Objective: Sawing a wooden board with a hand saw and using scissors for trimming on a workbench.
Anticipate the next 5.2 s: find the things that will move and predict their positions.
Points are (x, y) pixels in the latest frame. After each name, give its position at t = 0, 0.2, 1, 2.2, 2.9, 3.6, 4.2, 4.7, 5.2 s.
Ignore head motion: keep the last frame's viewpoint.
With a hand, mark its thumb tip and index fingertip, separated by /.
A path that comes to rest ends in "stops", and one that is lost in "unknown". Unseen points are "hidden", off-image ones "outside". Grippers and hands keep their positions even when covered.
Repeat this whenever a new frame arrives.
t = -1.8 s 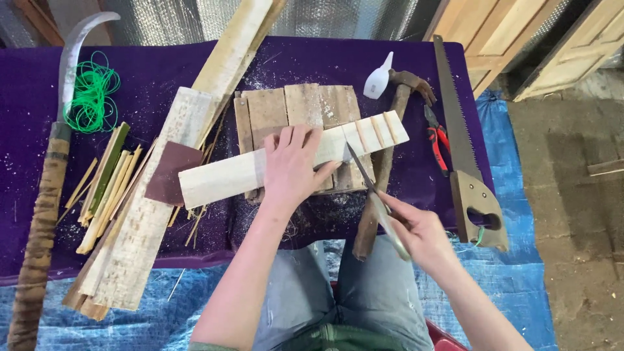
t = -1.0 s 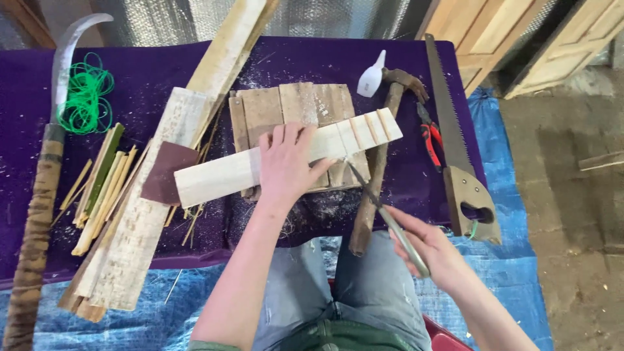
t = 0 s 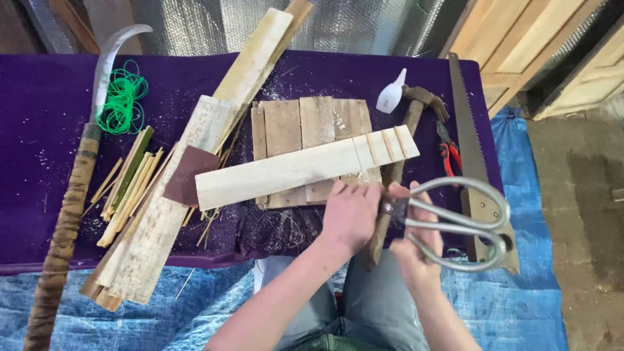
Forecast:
large metal scissors: (424, 216) (456, 166) (403, 121) (427, 145) (418, 162) (486, 164) (426, 179) (426, 185) (428, 192)
left hand: (381, 202)/(375, 199) (364, 194)/(361, 153) (352, 173)/(340, 138) (352, 172)/(338, 137) (350, 172)/(339, 138) (349, 170)/(354, 147) (366, 205)/(359, 181) (368, 223)/(378, 198) (327, 184)/(314, 157)
right hand: (397, 238)/(414, 185) (433, 156)/(436, 132) (370, 102)/(372, 100) (405, 130)/(398, 132) (391, 136)/(386, 138) (448, 157)/(448, 151) (420, 198)/(438, 178) (422, 202)/(442, 182) (482, 257)/(518, 242)

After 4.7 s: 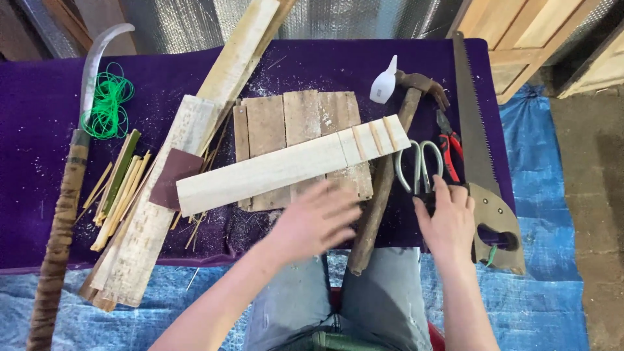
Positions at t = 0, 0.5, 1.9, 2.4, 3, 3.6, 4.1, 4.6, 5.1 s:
hand saw with wooden handle: (478, 159) (478, 159) (386, 186) (365, 190) (354, 197) (367, 196) (353, 187) (360, 196) (363, 206)
pale grooved wooden board: (294, 166) (291, 177) stops
left hand: (352, 228)/(363, 202) (309, 187)/(295, 159) (311, 155)/(308, 150) (310, 150)/(303, 156) (310, 148)/(303, 156) (312, 151)/(303, 156) (312, 149)/(303, 153) (312, 150)/(303, 154) (310, 155)/(305, 153)
right hand: (416, 200)/(438, 179) (481, 259)/(521, 243) (440, 295)/(443, 295) (409, 298)/(415, 295) (390, 305)/(398, 303) (406, 302)/(409, 300) (389, 301)/(394, 291) (398, 304)/(400, 305) (401, 311)/(405, 308)

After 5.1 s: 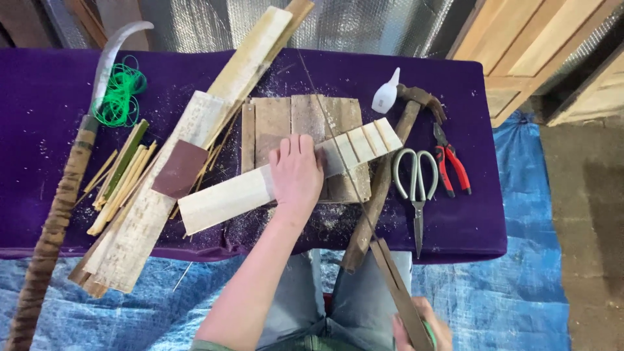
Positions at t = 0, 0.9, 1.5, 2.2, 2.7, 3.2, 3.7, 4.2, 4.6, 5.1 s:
hand saw with wooden handle: (362, 205) (364, 192) (374, 210) (362, 215) (367, 213) (379, 185) (401, 194) (372, 200) (375, 214) (365, 209)
left hand: (314, 152)/(309, 150) (317, 148)/(308, 149) (316, 148)/(308, 148) (316, 147)/(308, 150) (318, 148)/(307, 151) (315, 147)/(309, 145) (335, 199)/(338, 210) (331, 184)/(328, 178) (321, 175)/(317, 154) (319, 179)/(318, 154)
right hand: (394, 308)/(398, 305) (400, 293)/(401, 292) (436, 309)/(425, 304) (389, 323)/(396, 320) (398, 321)/(403, 314) (415, 295)/(416, 310) (442, 305)/(433, 318) (411, 301)/(411, 307) (413, 317)/(415, 326) (393, 319)/(397, 312)

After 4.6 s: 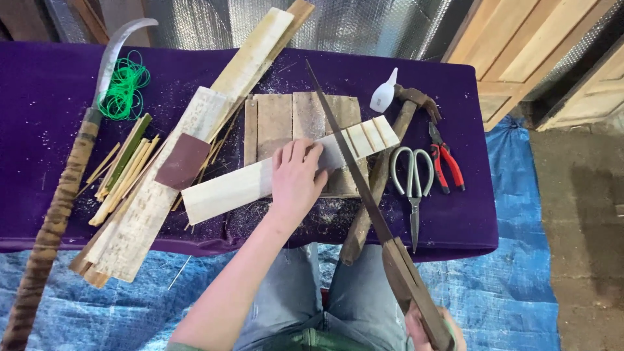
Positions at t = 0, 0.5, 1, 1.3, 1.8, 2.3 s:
hand saw with wooden handle: (373, 210) (364, 203) (368, 208) (360, 189) (360, 187) (353, 187)
right hand: (410, 308)/(413, 317) (392, 308)/(395, 302) (402, 311)/(405, 309) (390, 291)/(394, 284) (391, 287)/(393, 285) (379, 290)/(388, 283)

